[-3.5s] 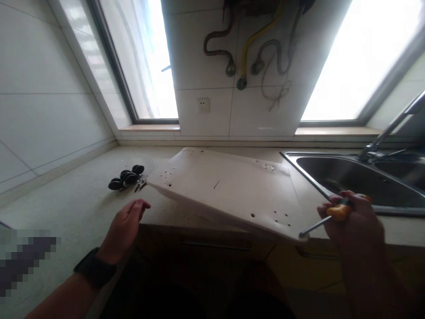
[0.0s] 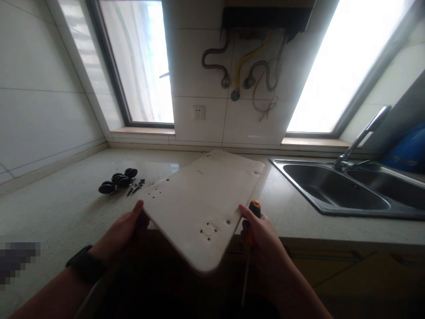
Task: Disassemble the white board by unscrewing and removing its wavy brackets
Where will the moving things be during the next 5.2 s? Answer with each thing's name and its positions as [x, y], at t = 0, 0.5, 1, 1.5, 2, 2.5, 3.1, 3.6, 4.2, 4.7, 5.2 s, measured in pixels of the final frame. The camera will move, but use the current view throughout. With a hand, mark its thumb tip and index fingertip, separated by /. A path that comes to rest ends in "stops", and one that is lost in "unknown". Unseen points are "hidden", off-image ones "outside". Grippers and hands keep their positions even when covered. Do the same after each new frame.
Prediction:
white board: [205, 199] [186, 185] stops
orange and black screwdriver: [252, 232] [241, 248] [245, 188] [225, 184] [205, 183] [202, 182] [202, 180] [205, 176] [207, 180] stops
dark metal screw: [228, 222] [228, 222] [228, 222] [228, 222] [207, 224] [206, 223] [206, 222] stops
left hand: [147, 202]/[145, 225] [148, 182]/[141, 191] [218, 202]/[223, 201] [215, 209]/[219, 211] [211, 217]/[216, 216] [217, 216]/[207, 216] [217, 213]/[224, 204] [216, 211]/[217, 210] [219, 211]/[202, 207] [220, 213]/[215, 209] [213, 212]/[218, 209]
right hand: [239, 204]/[245, 214] [242, 217]/[244, 220] [256, 160]/[273, 163] [227, 158]/[246, 160] [190, 169]/[218, 159] [199, 163]/[198, 154] [192, 169]/[205, 154] [190, 175]/[203, 156] [190, 167]/[204, 146] [188, 170]/[205, 151] [194, 173]/[212, 148]

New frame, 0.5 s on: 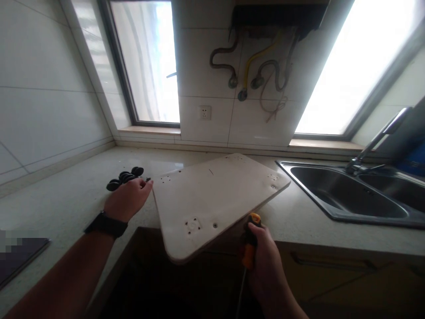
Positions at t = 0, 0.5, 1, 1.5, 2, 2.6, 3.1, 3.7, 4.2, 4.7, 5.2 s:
orange and black screwdriver: [249, 253] [257, 191] [236, 187] [215, 185] [213, 184] [212, 182] [215, 178] [217, 182] [220, 182] [218, 181] [215, 179]
left hand: [155, 181]/[147, 190] [227, 204]/[232, 204] [224, 212]/[227, 213] [220, 219]/[224, 219] [225, 219]/[215, 219] [225, 216]/[233, 206] [225, 213]/[225, 212] [228, 214]/[210, 209] [229, 216]/[223, 211] [221, 215]/[226, 211] [228, 214]/[213, 213]
right hand: [250, 221]/[251, 224] [269, 163]/[287, 166] [238, 160]/[258, 162] [200, 170]/[229, 161] [210, 165]/[209, 155] [202, 170]/[215, 155] [201, 176]/[213, 157] [201, 168]/[214, 147] [199, 171]/[215, 152] [205, 174]/[223, 149] [204, 170]/[220, 149]

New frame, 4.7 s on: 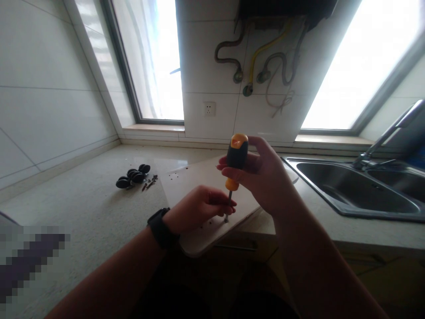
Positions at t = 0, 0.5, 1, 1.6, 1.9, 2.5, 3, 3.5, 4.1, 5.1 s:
left hand: [235, 211]/[238, 207] [242, 209]/[226, 209] [233, 213]/[237, 211] [237, 218]/[238, 210] [234, 213]/[235, 212] [236, 220]/[239, 213] [234, 215]/[233, 215] [241, 215]/[222, 214] [236, 213]/[234, 212] [235, 214]/[238, 211]
right hand: [221, 170]/[237, 145] [221, 166]/[234, 145] [228, 167]/[226, 150] [216, 170]/[227, 144] [226, 166]/[225, 143] [224, 169]/[231, 142] [227, 164]/[231, 135] [216, 165]/[229, 141] [223, 163]/[224, 144] [235, 166]/[230, 137]

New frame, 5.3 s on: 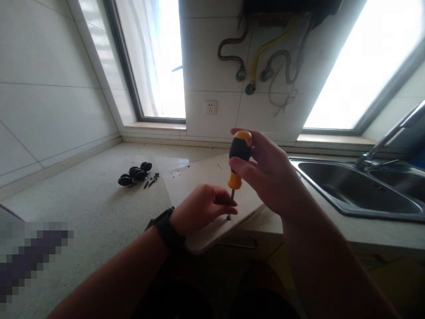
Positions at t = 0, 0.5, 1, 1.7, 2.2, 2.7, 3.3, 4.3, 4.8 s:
orange and black screwdriver: [236, 175] [235, 174] [230, 174] [233, 174] [239, 171] [241, 170] [247, 165] [307, 214] [296, 224]
dark metal screw: [228, 217] [228, 217] [229, 217] [230, 216] [231, 215] [230, 217] hidden [231, 215] [213, 182]
left hand: [240, 212]/[237, 210] [245, 211]/[229, 210] [239, 219]/[238, 206] [229, 215]/[235, 220] [232, 214]/[233, 219] [237, 208]/[240, 213] [238, 220]/[241, 206] [234, 221]/[236, 219] [210, 176]/[208, 174]
right hand: [230, 161]/[231, 137] [231, 165]/[233, 136] [226, 164]/[230, 137] [231, 160]/[233, 140] [246, 154]/[237, 129] [252, 154]/[238, 128] [245, 142]/[248, 126] [318, 188]/[317, 180] [304, 201]/[302, 192]

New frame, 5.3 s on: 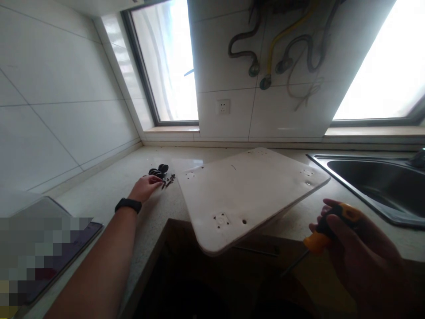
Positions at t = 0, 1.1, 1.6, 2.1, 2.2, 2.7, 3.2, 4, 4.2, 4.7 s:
white board: [243, 192] hidden [243, 187] [246, 184] [246, 185] [250, 188] [240, 191] [230, 188] stops
orange and black screwdriver: [320, 239] hidden hidden [347, 257] [345, 265] [332, 306] [314, 317] [292, 188] [260, 182] [246, 180]
dark metal screw: [308, 183] [308, 183] [308, 183] [308, 183] [308, 183] [308, 183] [308, 183] [308, 183] [308, 183] [236, 222]
left hand: [165, 183]/[163, 182] [243, 274]/[244, 210] [224, 258]/[251, 209] [189, 210]/[203, 172] [187, 207]/[199, 171] [247, 235]/[257, 192] [259, 251]/[269, 214] [246, 204]/[256, 208] [246, 212]/[252, 209] [244, 212]/[251, 210]

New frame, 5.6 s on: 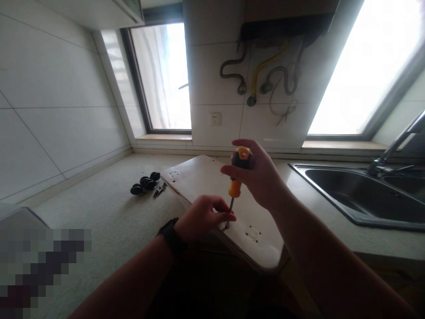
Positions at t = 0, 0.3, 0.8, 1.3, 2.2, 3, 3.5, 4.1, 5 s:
orange and black screwdriver: [236, 183] [232, 182] [227, 183] [233, 181] [234, 182] [228, 183] [229, 180] [229, 182] [232, 174]
left hand: [238, 218]/[231, 217] [241, 217]/[222, 214] [234, 221]/[235, 219] [239, 219]/[225, 216] [242, 222]/[227, 218] [238, 223]/[230, 221] [239, 221]/[224, 216] [234, 219]/[233, 220] [234, 216]/[224, 209]
right hand: [220, 170]/[232, 147] [218, 166]/[220, 152] [227, 166]/[223, 154] [218, 171]/[228, 155] [221, 171]/[225, 153] [230, 173]/[226, 154] [225, 169]/[229, 151] [222, 174]/[222, 154] [230, 165]/[229, 140]

